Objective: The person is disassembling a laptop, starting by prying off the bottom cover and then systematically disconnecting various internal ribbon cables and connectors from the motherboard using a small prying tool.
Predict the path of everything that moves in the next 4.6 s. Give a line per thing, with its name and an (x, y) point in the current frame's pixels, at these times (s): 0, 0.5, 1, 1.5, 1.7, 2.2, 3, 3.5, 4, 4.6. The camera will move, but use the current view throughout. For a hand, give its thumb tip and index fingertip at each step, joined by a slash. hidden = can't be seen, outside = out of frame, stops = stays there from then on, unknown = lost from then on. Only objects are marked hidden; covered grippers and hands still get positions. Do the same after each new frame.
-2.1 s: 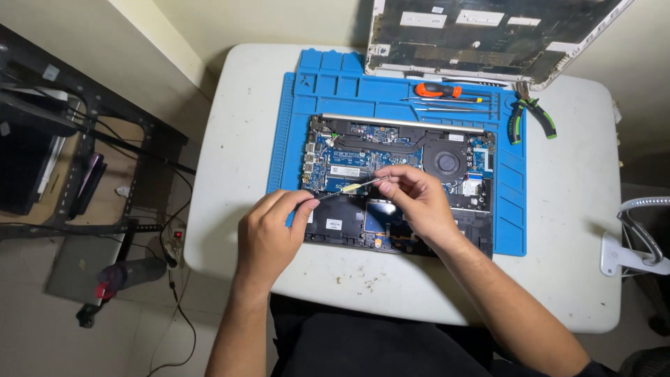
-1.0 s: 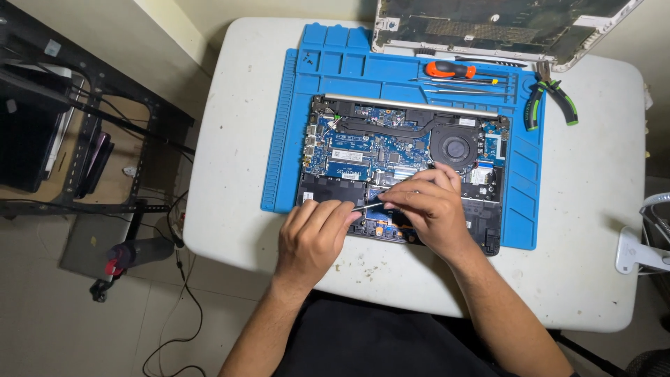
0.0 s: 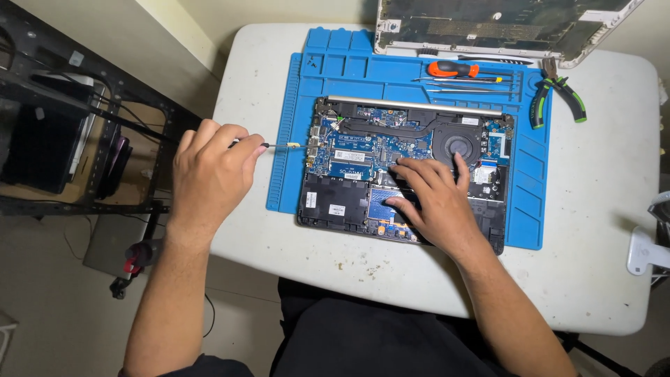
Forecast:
thin black-handled screwdriver with yellow wad on shaft: (271, 146) (273, 145) (273, 141) (278, 140) (297, 137) hidden hidden hidden hidden hidden
left hand: (262, 150)/(259, 147) (262, 148)/(264, 145) (262, 145)/(264, 140) (264, 137)/(272, 139) (278, 127)/(285, 135) (299, 117)/(293, 137) (280, 102)/(287, 133) (278, 99)/(291, 127) (280, 100)/(295, 124) (301, 107)/(297, 122)

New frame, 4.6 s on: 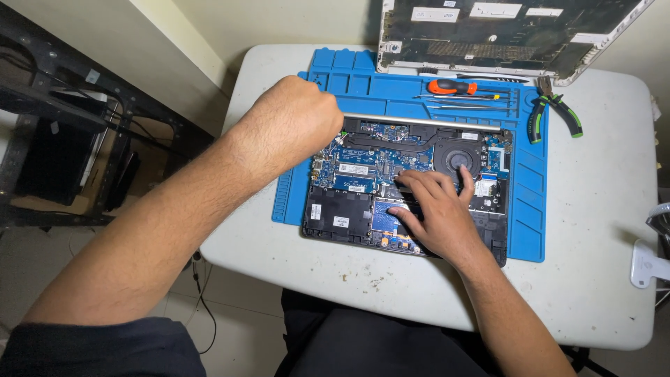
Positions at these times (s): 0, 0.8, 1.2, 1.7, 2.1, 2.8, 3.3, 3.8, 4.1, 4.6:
thin black-handled screwdriver with yellow wad on shaft: hidden hidden (351, 170) (361, 177) (366, 178) (382, 195) (376, 195) (380, 193) (382, 193) (356, 188)
left hand: (306, 119)/(301, 134) (300, 123)/(290, 142) (338, 159)/(334, 156) (351, 175)/(343, 173) (353, 175)/(347, 174) (368, 186)/(363, 186) (365, 189)/(362, 189) (369, 191)/(363, 191) (368, 190)/(362, 195) (342, 191)/(338, 190)
right hand: (393, 208)/(398, 179) (393, 208)/(398, 179) (415, 191)/(415, 167) (421, 187)/(425, 172) (428, 183)/(438, 173) (412, 199)/(439, 200) (402, 199)/(422, 198) (403, 199)/(425, 195) (408, 198)/(422, 198) (403, 197)/(424, 177)

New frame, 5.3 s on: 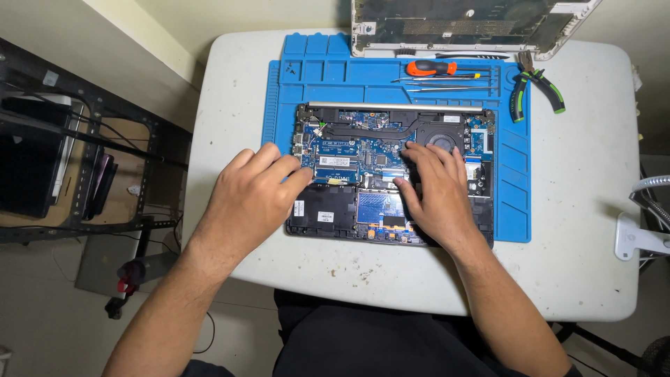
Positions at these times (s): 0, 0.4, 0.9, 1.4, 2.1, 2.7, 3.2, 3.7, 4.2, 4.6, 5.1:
left hand: (293, 174)/(305, 177) (293, 174)/(306, 177) (344, 166)/(340, 177) (359, 172)/(345, 188) (370, 172)/(356, 184) (371, 155)/(360, 164) (362, 161)/(354, 169) (355, 158)/(349, 167) (357, 157)/(350, 164) (355, 156)/(348, 164) (356, 155)/(354, 159)
right hand: (397, 179)/(404, 153) (397, 180)/(399, 159) (398, 178)/(397, 172) stops

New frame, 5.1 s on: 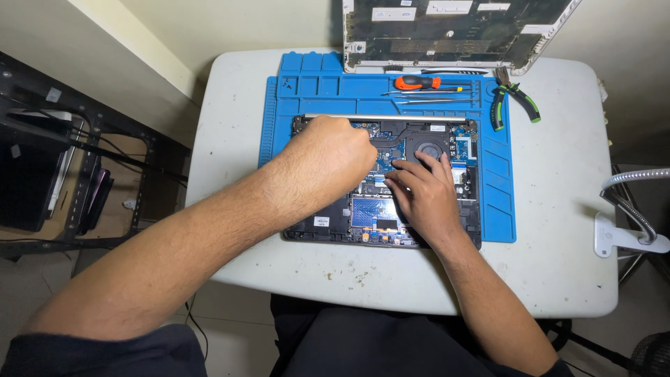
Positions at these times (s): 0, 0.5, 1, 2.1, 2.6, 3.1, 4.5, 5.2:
thin black-handled screwdriver with yellow wad on shaft: hidden hidden (340, 186) (352, 199) (351, 198) (357, 205) (354, 168) (381, 146)
left hand: (348, 159)/(346, 163) (332, 162)/(331, 169) (321, 187)/(309, 194) (342, 197)/(341, 213) (342, 196)/(342, 214) (344, 199)/(346, 221) (347, 172)/(348, 166) (371, 149)/(374, 143)
right hand: (388, 181)/(388, 178) (389, 182)/(388, 177) (401, 177)/(400, 158) (377, 193)/(374, 193) (372, 196)/(372, 189) (376, 200)/(375, 201) (457, 163)/(457, 148) (449, 173)/(452, 154)

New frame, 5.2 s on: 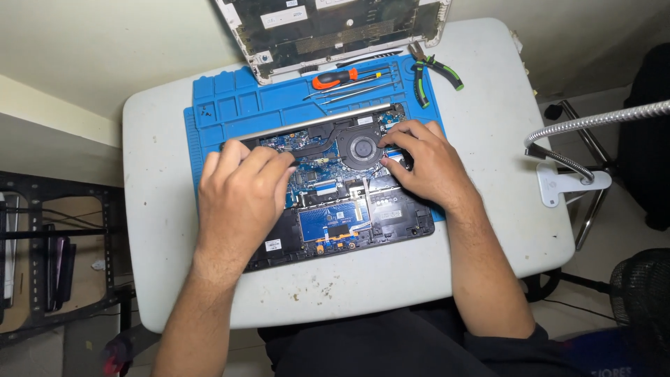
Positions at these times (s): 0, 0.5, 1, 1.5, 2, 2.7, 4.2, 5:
thin black-handled screwdriver with yellow wad on shaft: (299, 162) (230, 177) (212, 200) (248, 224) (207, 212) (217, 209) stops
left hand: (289, 168)/(290, 162) (228, 186)/(226, 177) (198, 211)/(193, 206) (233, 238)/(236, 236) (208, 232)/(206, 231) (219, 220)/(211, 219) (368, 176)/(373, 173) (370, 175)/(372, 171)
right hand: (386, 165)/(383, 146) (383, 167)/(379, 145) (379, 179)/(376, 146) (387, 177)/(383, 144) (384, 161)/(386, 146) (392, 176)/(394, 163) (383, 184)/(395, 154) (382, 183)/(395, 154)

